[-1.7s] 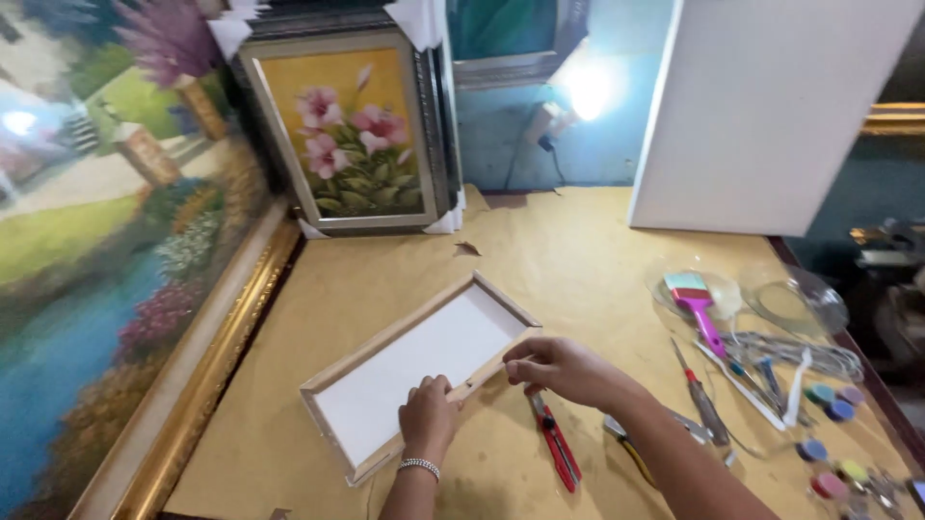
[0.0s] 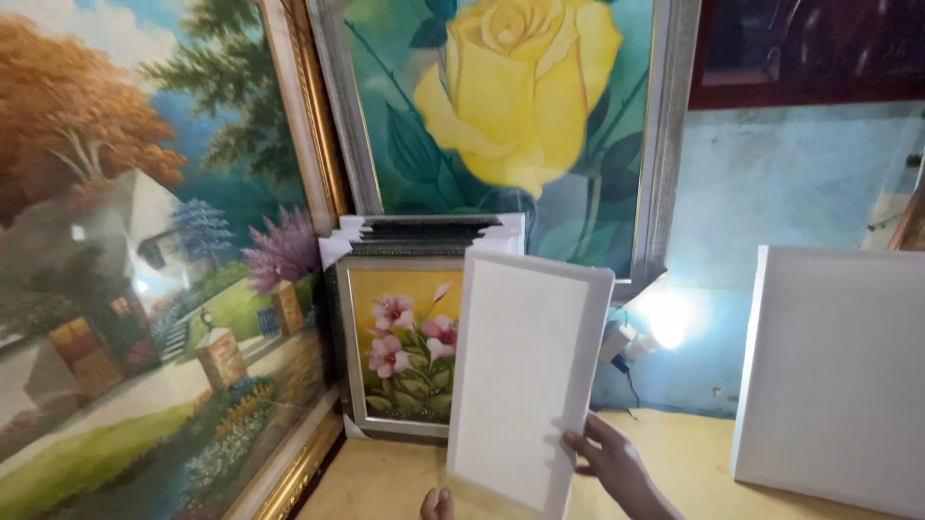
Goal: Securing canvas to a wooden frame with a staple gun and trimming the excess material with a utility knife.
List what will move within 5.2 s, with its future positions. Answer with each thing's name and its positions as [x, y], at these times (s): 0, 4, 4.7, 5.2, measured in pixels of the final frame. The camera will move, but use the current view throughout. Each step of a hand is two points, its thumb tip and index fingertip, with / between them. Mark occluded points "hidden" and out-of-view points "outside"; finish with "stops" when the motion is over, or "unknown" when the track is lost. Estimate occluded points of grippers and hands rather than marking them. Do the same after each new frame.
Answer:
narrow white canvas on wooden frame: [526, 383] [495, 361] stops
large white canvas: [846, 376] outside outside outside
left hand: [447, 494]/[434, 489] outside outside outside
right hand: [567, 432]/[564, 415] outside [885, 503]/outside outside

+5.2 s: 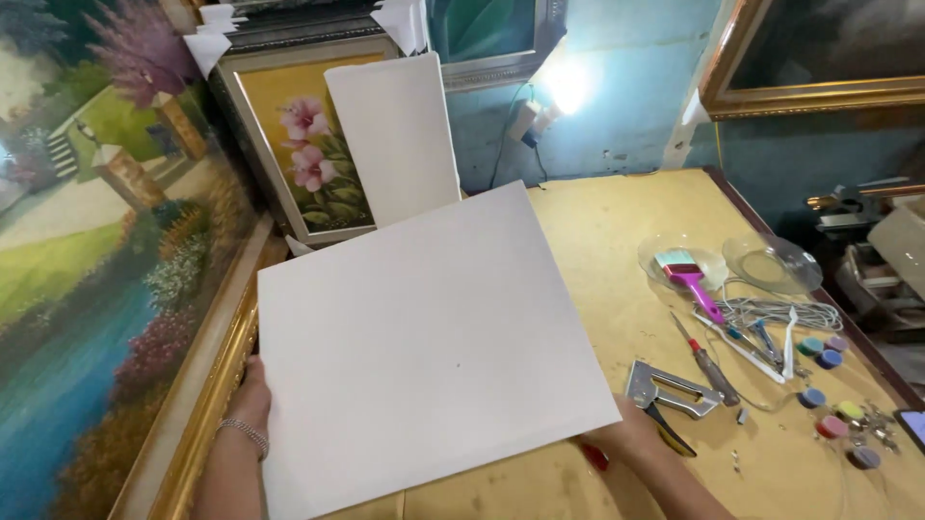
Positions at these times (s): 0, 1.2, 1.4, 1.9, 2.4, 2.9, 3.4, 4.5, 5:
large white canvas: [426, 354] [539, 376] [549, 371] [549, 371] [549, 371] [549, 371] [559, 380] [557, 365] [557, 365]
metal staple gun: [668, 397] [684, 343] [616, 331] [365, 372] [340, 381] [322, 387] stops
red utility knife: [594, 456] [727, 337] [655, 308] [345, 352] [270, 379] [376, 375] stops
left hand: [250, 350]/[252, 381] [401, 344]/[401, 363] [421, 348]/[416, 374] [401, 471]/[396, 465] outside [450, 464]/[435, 444] [461, 411]/[431, 395] [732, 325]/[773, 362] [693, 366]/[727, 398]
right hand: [584, 435]/[606, 459] [668, 350]/[701, 362] [606, 329]/[641, 327] [344, 403]/[367, 367] [275, 391]/[302, 382] [400, 356]/[405, 348] [678, 370]/[684, 372] [847, 354]/[870, 332] [819, 340]/[826, 343]

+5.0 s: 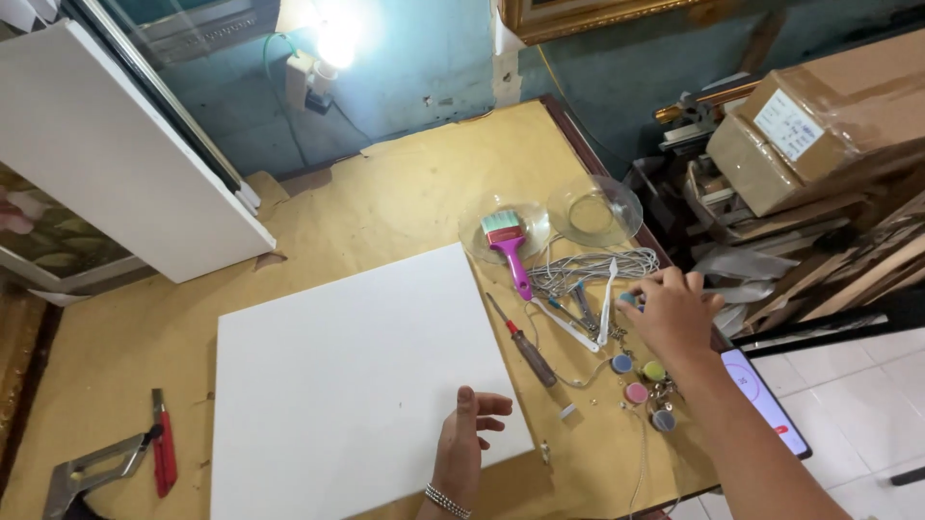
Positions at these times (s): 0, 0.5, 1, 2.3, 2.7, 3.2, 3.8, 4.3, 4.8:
small teal paint pot: [629, 300] [449, 405] [586, 334] [615, 348] stops
small maroon paint pot: [647, 297] [647, 297] [647, 297] [456, 374] [438, 388] [466, 381] [459, 387] [454, 382] [446, 382]
purple paint pot lid: [647, 294] [647, 294] [647, 294] [458, 370] [439, 383] [467, 376] [502, 346] [576, 346] [575, 356]
left hand: [460, 389]/[509, 408] [469, 439]/[440, 395] [480, 423]/[470, 386] [456, 411]/[434, 380] [414, 406]/[416, 396] [438, 406]/[444, 383] [432, 419]/[436, 395] [439, 411]/[428, 392] [432, 406]/[423, 388]
right hand: [619, 304]/[629, 304] [445, 393]/[462, 408] [580, 338]/[592, 329] [425, 381]/[452, 380] [402, 397]/[435, 401] [422, 407]/[419, 406] [472, 382]/[456, 357] [551, 368]/[550, 347] [552, 370]/[555, 333]

